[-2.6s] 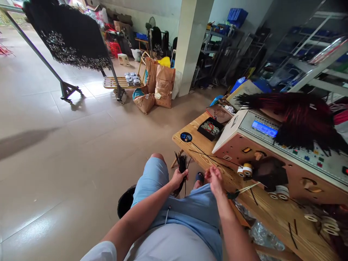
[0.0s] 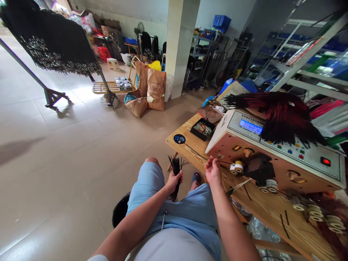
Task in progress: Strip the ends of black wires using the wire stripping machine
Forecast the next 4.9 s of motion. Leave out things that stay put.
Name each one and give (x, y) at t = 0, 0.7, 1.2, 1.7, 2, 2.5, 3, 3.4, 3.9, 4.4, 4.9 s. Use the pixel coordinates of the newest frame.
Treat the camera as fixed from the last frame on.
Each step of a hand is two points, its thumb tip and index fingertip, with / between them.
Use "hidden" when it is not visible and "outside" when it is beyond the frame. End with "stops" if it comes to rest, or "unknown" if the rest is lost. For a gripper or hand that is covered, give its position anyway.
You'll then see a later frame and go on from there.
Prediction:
single black wire: (206, 159) (191, 182) (180, 179) hidden hidden hidden hidden hidden hidden hidden hidden
single black wire: hidden hidden hidden (208, 157) (208, 159) (198, 170) (184, 176) (183, 175) hidden hidden hidden
single black wire: hidden hidden hidden hidden hidden hidden hidden hidden (204, 160) (199, 170) (184, 176)
right hand: (215, 158)/(211, 157) (184, 185)/(182, 189) (180, 196)/(177, 197) (214, 161)/(215, 159) (223, 156)/(218, 156) (190, 172)/(187, 175) (181, 187)/(181, 193) (182, 181)/(182, 189) (213, 158)/(213, 158) (198, 168)/(195, 171) (179, 193)/(178, 196)

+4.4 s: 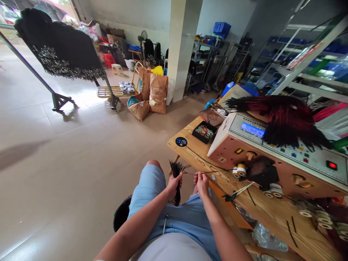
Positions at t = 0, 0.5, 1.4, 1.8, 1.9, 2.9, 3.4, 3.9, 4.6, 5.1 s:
bundle of black wires: (176, 178) (180, 180) (176, 178) (178, 176) (179, 175) (182, 179) (180, 182) (178, 179) (183, 179) (187, 182)
single black wire: (201, 173) (186, 179) hidden hidden hidden hidden hidden hidden hidden hidden
single black wire: hidden hidden (208, 161) (208, 159) (204, 160) (184, 188) (183, 188) hidden hidden hidden
single black wire: hidden hidden hidden hidden hidden hidden hidden (208, 162) (189, 191) (196, 177)
left hand: (183, 173)/(180, 179) (187, 176)/(185, 180) (183, 172)/(180, 177) (185, 173)/(181, 176) (185, 173)/(182, 175) (190, 180)/(185, 181) (189, 182)/(184, 183) (186, 175)/(182, 180) (190, 180)/(186, 183) (193, 186)/(191, 186)
right hand: (200, 171)/(197, 174) (181, 197)/(180, 200) (224, 161)/(220, 160) (216, 157)/(211, 159) (213, 159)/(207, 161) (184, 194)/(182, 198) (183, 196)/(181, 199) (211, 163)/(208, 166) (187, 189)/(183, 192) (203, 175)/(203, 176)

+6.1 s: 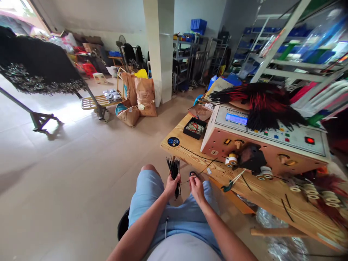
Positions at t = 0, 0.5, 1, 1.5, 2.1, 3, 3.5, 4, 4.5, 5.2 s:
single black wire: (200, 173) (181, 179) hidden hidden hidden hidden hidden hidden hidden hidden
single black wire: hidden hidden (200, 155) (201, 157) (190, 175) hidden hidden hidden hidden hidden
right hand: (190, 177)/(188, 181) (181, 191)/(182, 194) (214, 153)/(213, 153) (215, 152)/(211, 153) (187, 175)/(185, 180) (262, 149)/(258, 146) (276, 143)/(267, 134) (236, 161)/(233, 154) (206, 159)/(205, 160) (249, 180)/(249, 183)

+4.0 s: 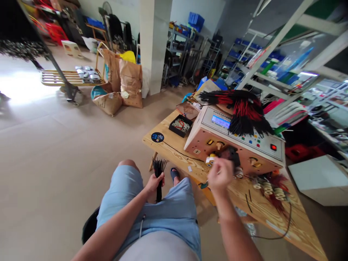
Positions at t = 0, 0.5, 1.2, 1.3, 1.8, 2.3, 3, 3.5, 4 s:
bundle of black wires: (158, 178) (156, 178) (160, 177) (160, 178) (157, 175) (160, 174) (163, 173) (160, 170) (166, 164)
short black wire scrap: (221, 180) (221, 180) (221, 178) (220, 178) (219, 183) (201, 182) (191, 180) (171, 181) (164, 184)
left hand: (165, 173)/(163, 180) (163, 174)/(161, 179) (167, 173)/(164, 179) (166, 174)/(164, 179) (163, 173)/(162, 178) (166, 172)/(165, 178) (169, 171)/(168, 177) (167, 168)/(167, 174) (172, 164)/(172, 166)
right hand: (216, 162)/(214, 156) (188, 158)/(187, 158) (223, 179)/(223, 182) (222, 180)/(222, 182) (219, 188)/(218, 187) (201, 184)/(199, 188) (186, 179)/(190, 179) (169, 184)/(170, 182) (162, 189)/(163, 189)

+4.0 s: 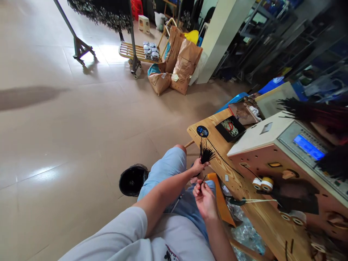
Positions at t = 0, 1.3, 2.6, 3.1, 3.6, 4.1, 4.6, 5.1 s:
bundle of black wires: (203, 159) (202, 156) (192, 159) (202, 159) (197, 156) (196, 157) (193, 159) (194, 160)
long black wire offcut: (224, 159) (229, 147) (188, 185) (146, 171) hidden hidden hidden hidden
few loose black wires: hidden hidden (219, 160) (219, 160) (219, 160) (219, 154) (220, 155) (212, 147)
left hand: (210, 163)/(208, 164) (207, 164)/(207, 161) (200, 161)/(198, 164) (209, 165)/(204, 166) (204, 159)/(200, 163) stops
right hand: (201, 183)/(200, 183) (227, 167)/(225, 172) unknown

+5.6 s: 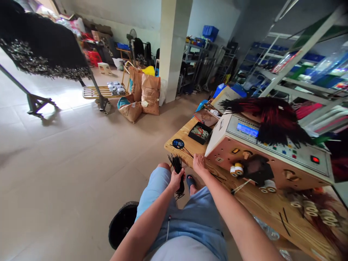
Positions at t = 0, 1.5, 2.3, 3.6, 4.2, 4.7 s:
bundle of black wires: (178, 174) (182, 173) (183, 174) (171, 177) stops
few loose black wires: (191, 154) (197, 191) (197, 193) (183, 197) hidden hidden
left hand: (185, 168)/(183, 172) (190, 172)/(186, 170) (191, 171)/(187, 171) (176, 170)/(173, 170) (174, 166)/(170, 167) (177, 169)/(173, 170)
right hand: (197, 159)/(196, 158) (226, 174)/(221, 169) (291, 164)/(285, 153) (287, 165)/(282, 155) (309, 165)/(317, 158) (206, 196)/(205, 184)

